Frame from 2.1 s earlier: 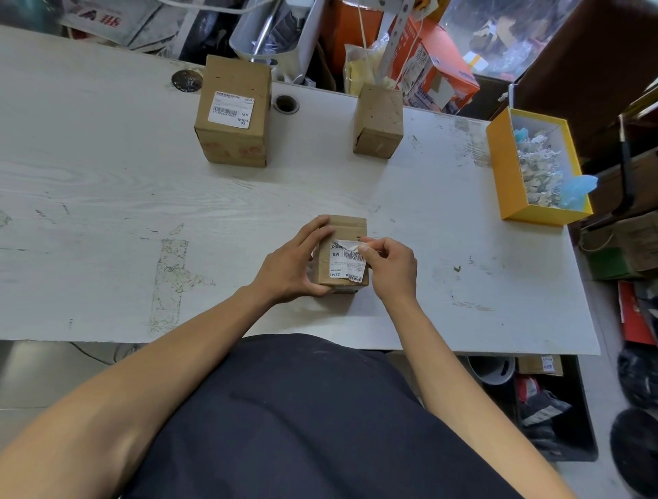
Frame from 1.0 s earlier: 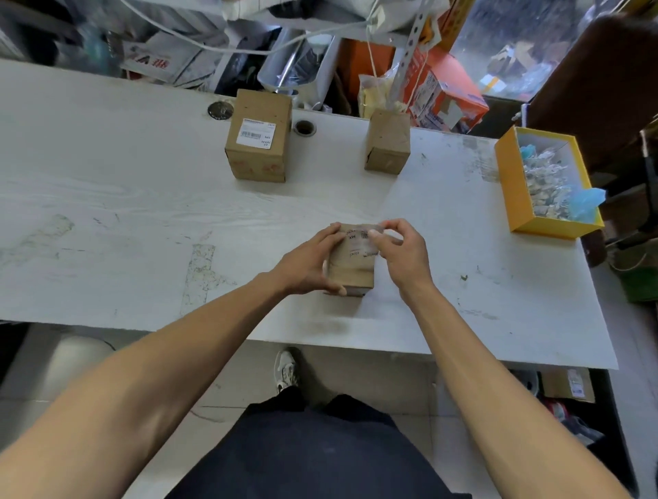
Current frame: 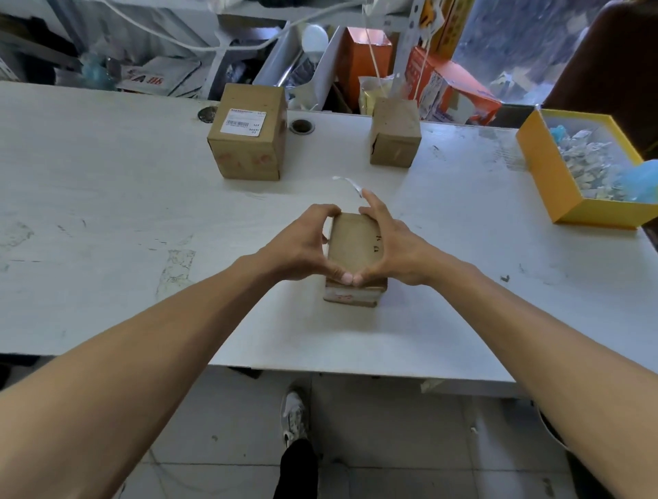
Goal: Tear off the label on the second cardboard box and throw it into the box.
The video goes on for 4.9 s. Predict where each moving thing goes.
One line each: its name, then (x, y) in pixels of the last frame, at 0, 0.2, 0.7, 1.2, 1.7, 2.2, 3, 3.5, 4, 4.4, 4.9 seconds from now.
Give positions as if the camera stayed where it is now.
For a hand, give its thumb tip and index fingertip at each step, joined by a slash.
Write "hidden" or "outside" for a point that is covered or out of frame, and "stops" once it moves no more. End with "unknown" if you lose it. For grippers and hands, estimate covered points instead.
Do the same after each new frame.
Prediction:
white barcode label: (350, 184) (349, 176) (351, 174) (367, 170) (376, 195) (362, 196) (358, 200) (356, 201) (342, 235) (344, 256) (339, 261)
left hand: (353, 280)/(339, 210) (356, 254)/(340, 209) (346, 255)/(338, 208) (354, 247)/(339, 200) (355, 214)/(343, 211) (355, 215)/(354, 215) (347, 212)/(326, 218) (316, 208)/(314, 215) (340, 267)/(329, 225) (335, 269)/(325, 262) (334, 258)/(325, 253)
right hand: (348, 282)/(363, 190) (351, 260)/(363, 182) (335, 268)/(361, 180) (348, 260)/(376, 179) (363, 216)/(382, 187) (358, 229)/(369, 190) (347, 212)/(364, 187) (358, 220)/(364, 196) (349, 232)/(351, 233) (359, 253)/(355, 238) (345, 249)/(341, 248)

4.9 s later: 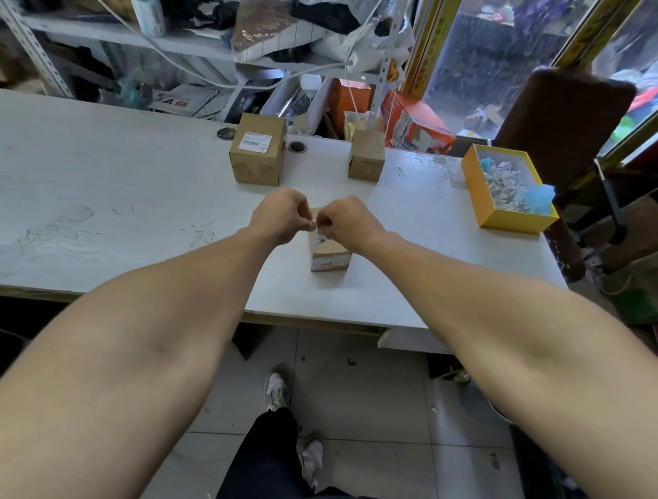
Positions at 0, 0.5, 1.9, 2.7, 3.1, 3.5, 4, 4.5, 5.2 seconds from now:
white barcode label: (317, 230) (323, 227) (339, 225) (348, 168) (381, 164) (436, 154) hidden hidden hidden
left hand: (314, 229)/(308, 225) (318, 232)/(320, 221) (333, 232)/(337, 224) (343, 166)/(345, 164) (379, 162)/(379, 160) (438, 156)/(434, 152) (500, 150)/(492, 149) (530, 155)/(526, 155) (540, 150)/(539, 151)
right hand: (321, 223)/(319, 224) (326, 224)/(321, 214) (346, 219)/(346, 222) (352, 166)/(354, 175) (395, 159)/(391, 165) (439, 153)/(437, 150) (517, 158)/(513, 162) (558, 151)/(553, 155) (556, 147)/(550, 153)

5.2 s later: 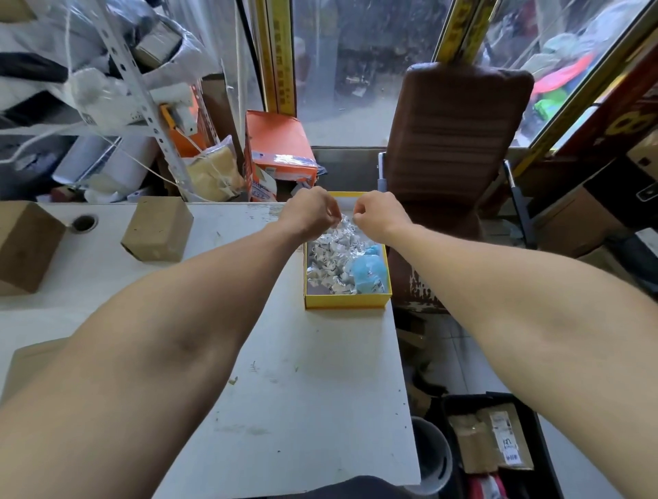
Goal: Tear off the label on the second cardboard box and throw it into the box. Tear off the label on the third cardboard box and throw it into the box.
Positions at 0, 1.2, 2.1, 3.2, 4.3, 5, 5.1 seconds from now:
small cardboard box: (31, 365) (31, 365) (31, 365) (31, 365) (31, 365) (35, 264) (47, 241)
left hand: (338, 220)/(340, 221) (341, 235)/(333, 230) (343, 235)/(333, 227) (228, 288)/(223, 235) outside (14, 298)/(8, 240) (22, 276)/(16, 221)
right hand: (361, 212)/(357, 221) (361, 218)/(356, 228) (364, 218)/(359, 226) (257, 270)/(257, 248) (32, 439)/(35, 389) (6, 295)/(39, 247) (18, 273)/(47, 226)

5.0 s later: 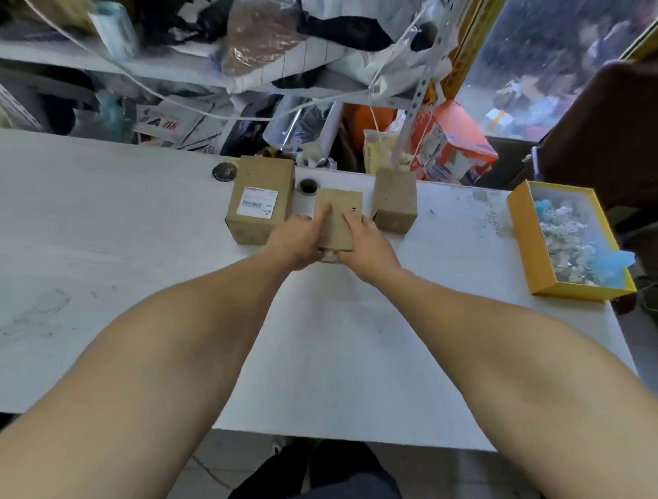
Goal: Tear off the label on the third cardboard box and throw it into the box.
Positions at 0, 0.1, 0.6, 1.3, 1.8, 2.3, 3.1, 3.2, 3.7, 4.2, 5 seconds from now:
small cardboard box: (336, 223) (338, 203) stops
large cardboard box with label: (260, 200) (260, 200) (260, 200) (266, 203) (270, 210) (291, 238) (342, 341) (343, 343) (346, 345) stops
left hand: (332, 253)/(326, 199) (329, 233)/(326, 182) (320, 219)/(330, 184) (259, 219)/(260, 169) (237, 239)/(245, 189) (268, 288)/(272, 229) (326, 420)/(333, 354) (338, 423)/(332, 354) (338, 402)/(333, 359) stops
right hand: (330, 249)/(348, 208) (330, 230)/(347, 189) (336, 221)/(345, 186) (251, 226)/(270, 181) (247, 237)/(272, 186) (281, 289)/(305, 226) (342, 422)/(359, 363) (349, 402)/(362, 358) (362, 379)/(365, 358) (366, 364)/(365, 366) (356, 367)/(354, 365)

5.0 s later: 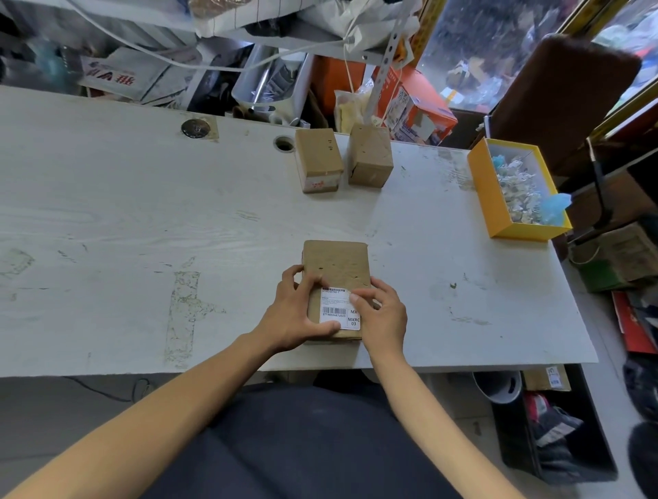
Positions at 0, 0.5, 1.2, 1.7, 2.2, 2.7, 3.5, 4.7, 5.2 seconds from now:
left hand: (337, 328)/(326, 286) (338, 328)/(327, 287) (338, 327)/(327, 272) stops

